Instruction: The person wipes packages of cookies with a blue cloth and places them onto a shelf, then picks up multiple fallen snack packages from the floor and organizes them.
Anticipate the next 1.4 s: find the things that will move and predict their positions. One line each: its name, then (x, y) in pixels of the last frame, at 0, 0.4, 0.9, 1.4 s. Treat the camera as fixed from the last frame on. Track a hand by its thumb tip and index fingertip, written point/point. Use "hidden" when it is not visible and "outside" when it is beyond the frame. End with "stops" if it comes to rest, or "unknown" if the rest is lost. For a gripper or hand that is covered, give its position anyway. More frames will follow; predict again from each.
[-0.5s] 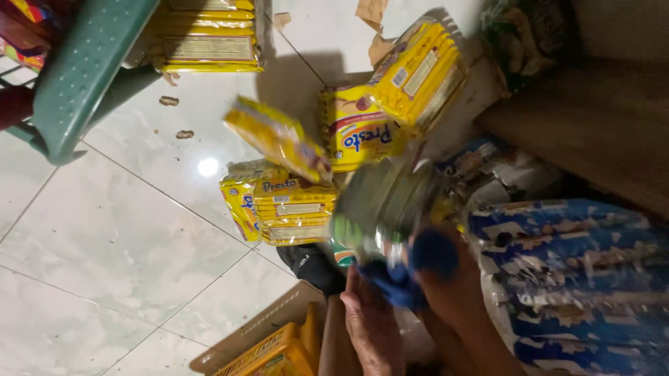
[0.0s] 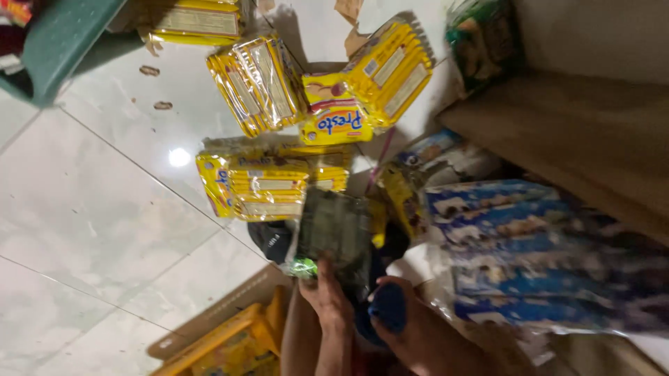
green cookie package: (332, 238) (339, 270) outside hidden
blue cloth: (383, 305) (411, 334) outside hidden
left hand: (324, 259)/(315, 251) (332, 314)/(320, 290) outside unknown
right hand: (377, 326)/(382, 283) outside/(429, 335) outside unknown

